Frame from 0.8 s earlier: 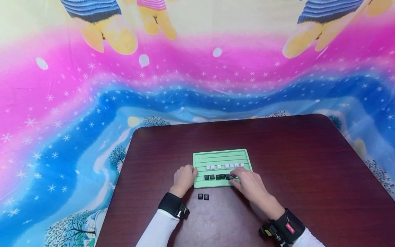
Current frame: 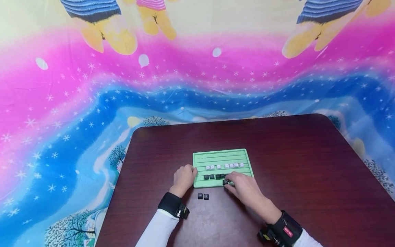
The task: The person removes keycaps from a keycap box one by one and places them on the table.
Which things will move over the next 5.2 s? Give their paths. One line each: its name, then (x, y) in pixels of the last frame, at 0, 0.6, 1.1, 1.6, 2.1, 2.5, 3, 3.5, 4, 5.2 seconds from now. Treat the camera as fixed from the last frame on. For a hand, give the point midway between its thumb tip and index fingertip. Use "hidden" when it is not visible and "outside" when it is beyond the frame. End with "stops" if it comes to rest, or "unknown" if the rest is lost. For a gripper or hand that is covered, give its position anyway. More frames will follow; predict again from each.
black keycap: (225, 182) (222, 185) (218, 189) (214, 195) stops
right hand: (227, 184) (223, 187) (219, 190) (215, 196) (214, 199) (215, 200) (215, 200) (214, 200) (215, 195) (224, 182)

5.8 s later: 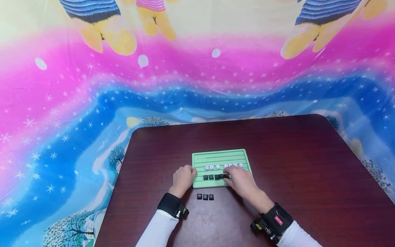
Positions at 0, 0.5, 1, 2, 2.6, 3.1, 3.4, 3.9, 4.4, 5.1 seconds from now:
black keycap: (226, 176) (226, 176) (227, 176) (227, 176) (227, 176) (227, 175) (226, 175) (225, 176) (224, 179) (221, 184)
right hand: (226, 178) (227, 177) (227, 177) (228, 179) (228, 178) (228, 177) (228, 177) (227, 178) (225, 181) (222, 186)

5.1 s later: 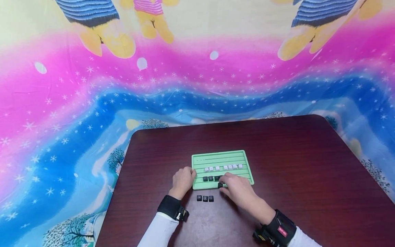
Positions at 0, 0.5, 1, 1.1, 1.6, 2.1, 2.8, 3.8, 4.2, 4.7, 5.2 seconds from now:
black keycap: (220, 185) (218, 190) (218, 194) (218, 195) (217, 199) stops
right hand: (222, 187) (220, 192) (219, 196) (219, 197) (219, 201) (219, 201) (218, 201) (219, 192) (220, 187) (221, 183) (222, 180)

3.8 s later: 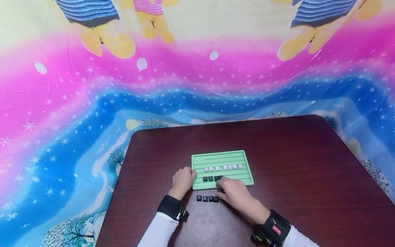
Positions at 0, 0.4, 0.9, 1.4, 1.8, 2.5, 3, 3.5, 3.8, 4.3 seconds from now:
right hand: (218, 192) (219, 187) (220, 183) (222, 181) stops

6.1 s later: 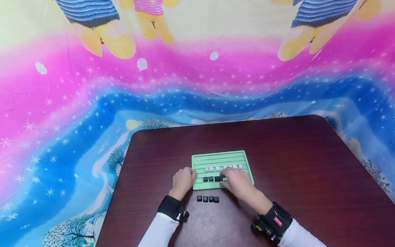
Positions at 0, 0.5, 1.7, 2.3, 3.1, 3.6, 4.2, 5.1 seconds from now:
black keycap: (221, 178) (221, 182) (222, 189) (223, 196) (222, 199) stops
right hand: (222, 180) (223, 184) (224, 191) (224, 198) (225, 202) (224, 202) (224, 202) (224, 191)

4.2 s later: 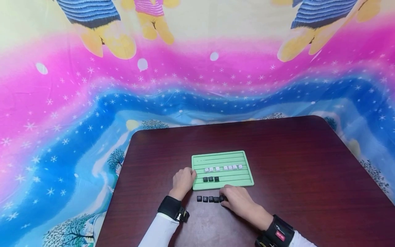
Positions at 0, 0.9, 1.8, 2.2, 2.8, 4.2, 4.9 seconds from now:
right hand: (224, 202) (224, 191) (223, 186) (222, 184) (220, 181) stops

